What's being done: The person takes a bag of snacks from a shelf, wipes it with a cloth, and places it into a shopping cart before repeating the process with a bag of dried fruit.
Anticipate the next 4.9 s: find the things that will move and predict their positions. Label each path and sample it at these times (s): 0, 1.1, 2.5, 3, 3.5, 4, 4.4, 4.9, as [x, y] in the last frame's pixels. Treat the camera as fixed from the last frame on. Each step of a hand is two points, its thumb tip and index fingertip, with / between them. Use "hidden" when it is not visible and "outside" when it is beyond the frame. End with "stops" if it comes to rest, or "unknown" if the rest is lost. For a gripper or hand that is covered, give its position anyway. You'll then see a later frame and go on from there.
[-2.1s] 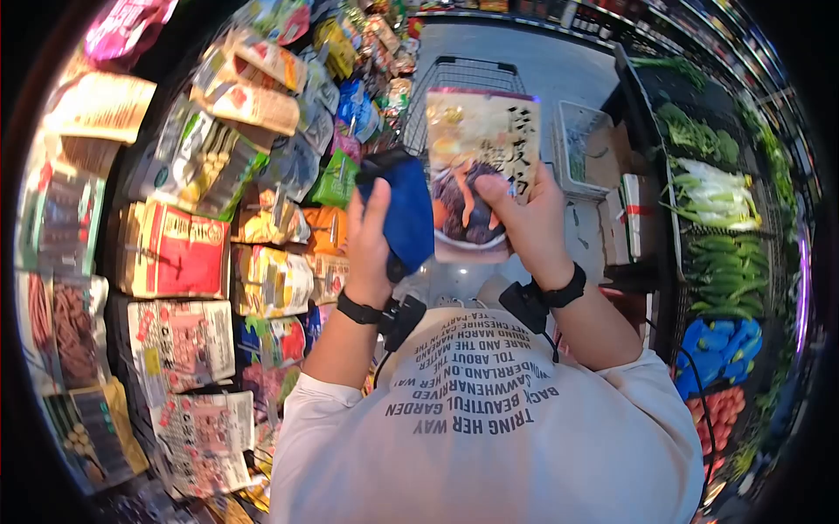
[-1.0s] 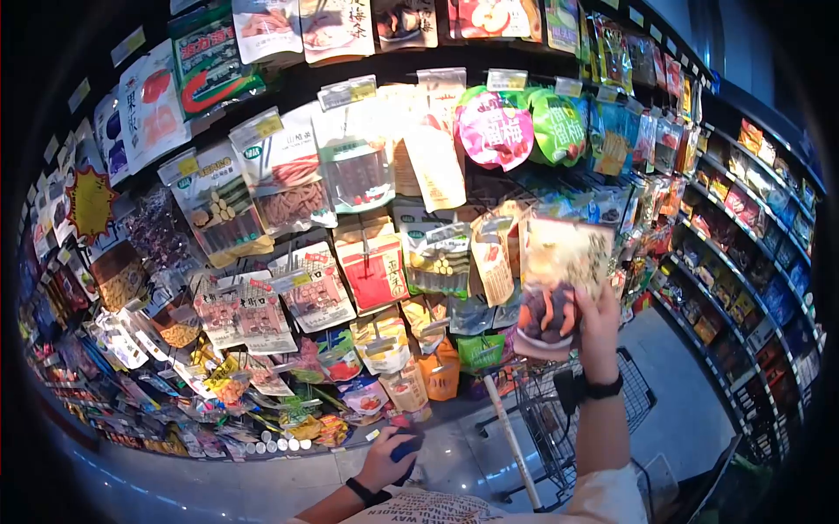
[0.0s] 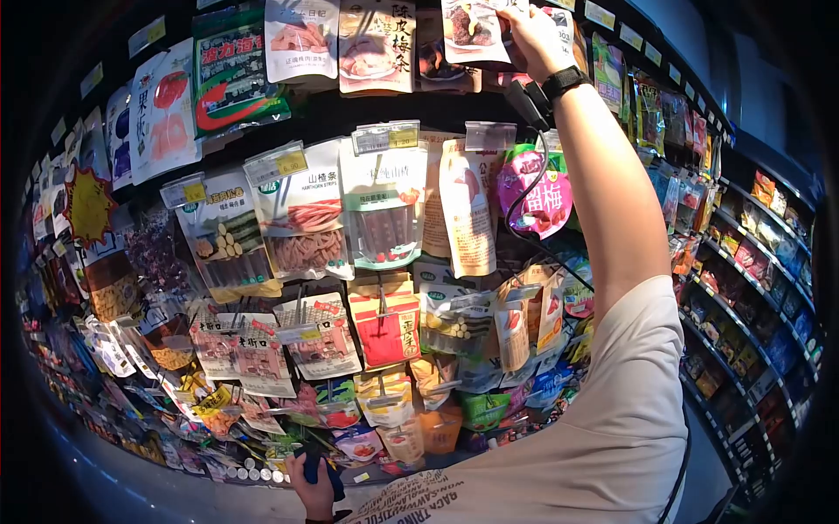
beige dried fruit pouch: [482, 22] [477, 14] [442, 50] hidden hidden hidden hidden hidden
beige dried fruit pouch: hidden hidden hidden [546, 479] [546, 479] [548, 473] [599, 444] outside
blue and black cloth: [319, 470] [324, 475] [328, 476] [432, 450] [497, 483] [432, 489] [495, 456] outside
left hand: [318, 463]/[306, 458] [330, 474]/[320, 467] [335, 474]/[322, 465] [432, 459]/[443, 446] [495, 490]/[506, 479] [433, 486]/[430, 477] [496, 457]/[500, 448] outside
right hand: [508, 3]/[511, 35] [495, 10]/[492, 21] [440, 53]/[454, 55] [632, 398]/[636, 393] [603, 471]/[605, 473] [551, 483]/[555, 482] [607, 450]/[607, 452] outside

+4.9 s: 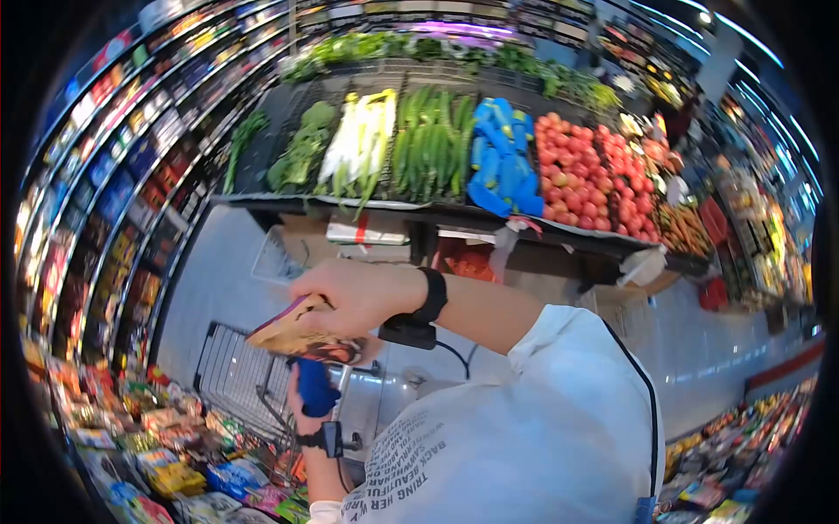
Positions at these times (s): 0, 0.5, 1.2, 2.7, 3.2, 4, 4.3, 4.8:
beige dried fruit pouch: [304, 335] [523, 247] [496, 223] [579, 233] [581, 235] [539, 257] [507, 258] [473, 255]
blue and black cloth: [315, 385] [457, 307] [477, 282] [581, 250] [554, 218] [539, 225] [491, 232] [450, 227]
left hand: [291, 366]/[309, 363] [461, 277]/[468, 276] [480, 245]/[484, 242] [586, 264]/[585, 246] [560, 211]/[553, 200] [548, 220]/[540, 199] [497, 220]/[494, 204] [459, 211]/[453, 202]
right hand: [310, 326]/[306, 312] [551, 238]/[536, 228] [510, 190]/[502, 188] [589, 263]/[589, 257] [590, 255]/[592, 247] [535, 261]/[543, 245] [495, 273]/[511, 259] [457, 277]/[471, 265]

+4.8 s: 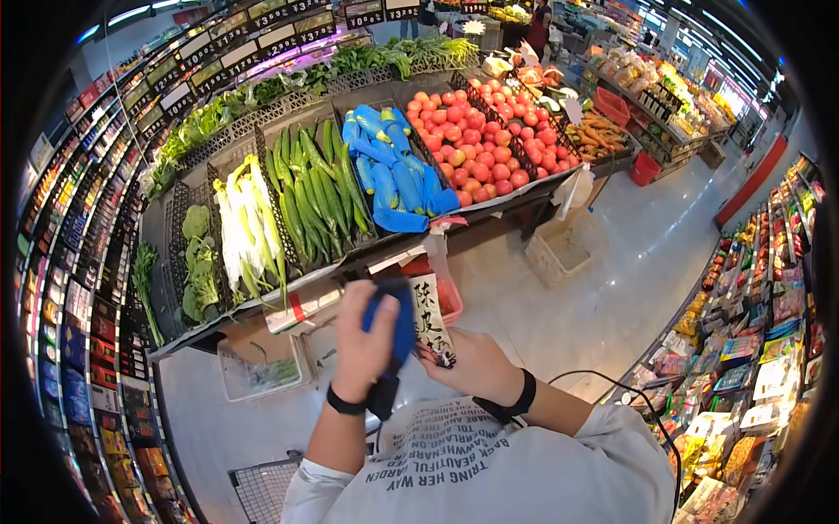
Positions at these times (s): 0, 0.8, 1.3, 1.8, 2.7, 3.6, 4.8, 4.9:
beige dried fruit pouch: [427, 321] [534, 268] [549, 294] [535, 286] [563, 273] [583, 290] [598, 257] [607, 268]
blue and black cloth: [392, 324] [473, 290] [527, 302] [568, 290] [610, 278] [555, 283] [633, 274] [588, 267]
left hand: [391, 302]/[378, 291] [445, 277]/[466, 263] [539, 291]/[508, 284] [574, 295]/[557, 280] [618, 272]/[597, 256] [564, 270]/[545, 262] [635, 276]/[625, 264] [596, 260]/[578, 256]
right hand: [429, 363]/[434, 341] [548, 302]/[547, 286] [564, 320]/[557, 302] [568, 327]/[566, 312] [599, 310]/[598, 292] [594, 315]/[593, 301] [621, 308]/[614, 272] [618, 304]/[612, 264]

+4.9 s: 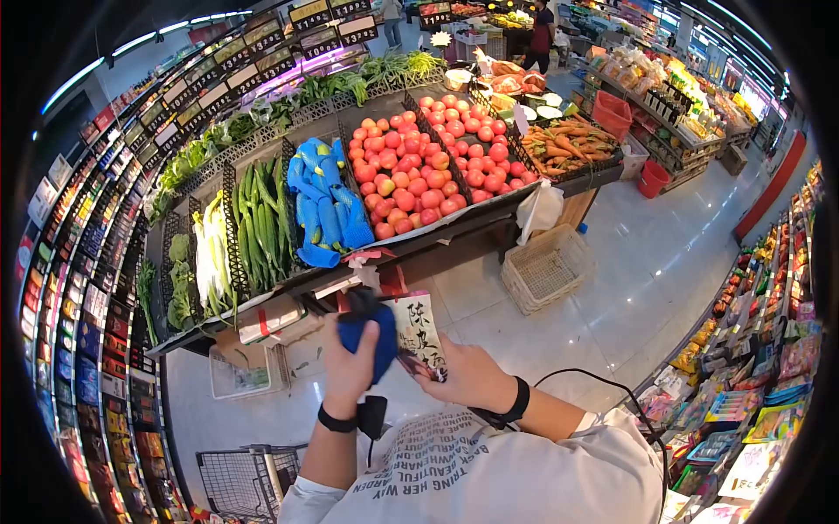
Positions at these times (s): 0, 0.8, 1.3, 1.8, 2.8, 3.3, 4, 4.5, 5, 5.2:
beige dried fruit pouch: [414, 335] [428, 341] [402, 299] [420, 318] [389, 351] [399, 356] [417, 355] [424, 326] [469, 315] [473, 313]
blue and black cloth: [368, 334] [364, 328] [347, 374] [365, 370] [340, 327] [356, 339] [369, 330] [390, 342] [434, 346] [437, 335]
left hand: [378, 327]/[360, 321] [378, 334]/[353, 317] [358, 389]/[342, 366] [376, 376]/[361, 356] [349, 320]/[338, 308] [363, 326]/[354, 310] [383, 334]/[364, 317] [398, 337]/[382, 320] [441, 326]/[436, 319] [444, 321]/[437, 314]
right hand: [423, 381]/[427, 331] [426, 376]/[432, 327] [389, 332]/[407, 301] [408, 346]/[421, 322] [399, 380]/[396, 354] [407, 379]/[397, 353] [426, 383]/[422, 359] [421, 358]/[427, 345] [476, 347]/[466, 309] [480, 326]/[468, 299]

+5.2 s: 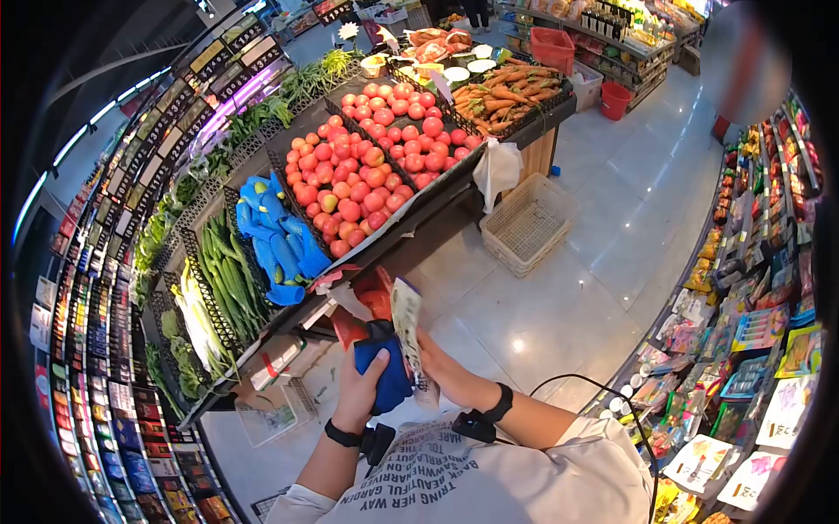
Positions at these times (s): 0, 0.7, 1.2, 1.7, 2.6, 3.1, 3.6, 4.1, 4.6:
beige dried fruit pouch: [410, 338] [340, 380] [316, 384] [331, 370] [369, 393] [341, 385] [308, 413] [361, 333] [340, 374]
blue and black cloth: [383, 367] [334, 407] [301, 412] [315, 410] [301, 393] [308, 415] [341, 444] [378, 430] [313, 410]
left hand: [385, 352]/[380, 344] [332, 382]/[333, 360] [305, 399]/[305, 375] [317, 397]/[319, 373] [289, 382]/[290, 366] [293, 408]/[300, 386] [341, 402]/[340, 370] [373, 413]/[373, 388] [304, 390]/[304, 374]
right hand: [416, 355]/[406, 320] [340, 372]/[339, 338] [318, 381]/[320, 361] [330, 361]/[334, 348] [365, 382]/[367, 373] [339, 374]/[342, 358] [304, 390]/[303, 372] [372, 321]/[368, 305] [341, 360]/[345, 351]

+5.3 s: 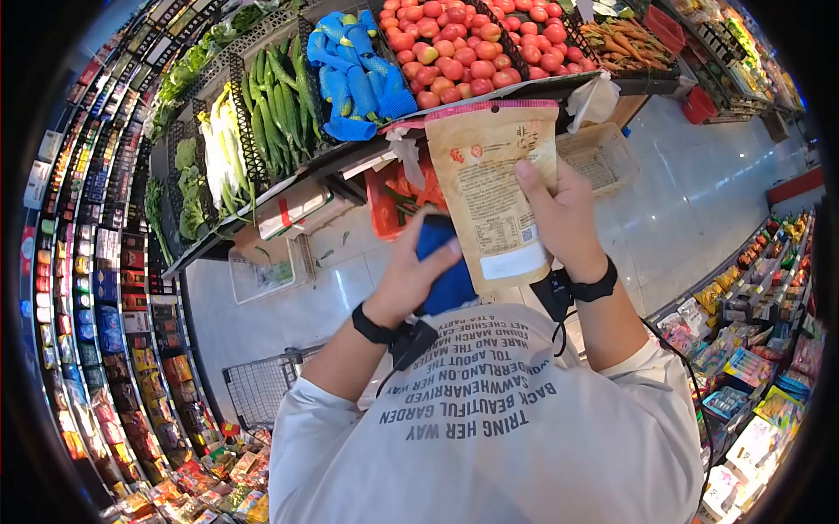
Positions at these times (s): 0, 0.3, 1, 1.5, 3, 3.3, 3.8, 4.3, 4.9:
beige dried fruit pouch: [496, 194] [493, 210] [459, 238] [468, 241] [464, 245] [459, 250] [475, 238] [485, 222] [473, 242]
blue and black cloth: [443, 265] [421, 245] [364, 229] [405, 207] [398, 199] [400, 208] [422, 208] [428, 206] [405, 212]
left hand: [456, 237]/[448, 210] [424, 221]/[413, 210] [382, 227]/[349, 211] [418, 194]/[398, 184] [413, 186]/[391, 177] [411, 190]/[389, 176] [430, 190]/[407, 178] [441, 194]/[423, 182] [420, 214]/[398, 202]
right hand: [520, 164]/[506, 165] [508, 189]/[500, 177] [468, 221]/[464, 208] [486, 241]/[486, 233] [492, 254]/[472, 214] [490, 255]/[464, 207] [510, 253]/[483, 199] [510, 225]/[500, 194] [492, 230]/[485, 217]

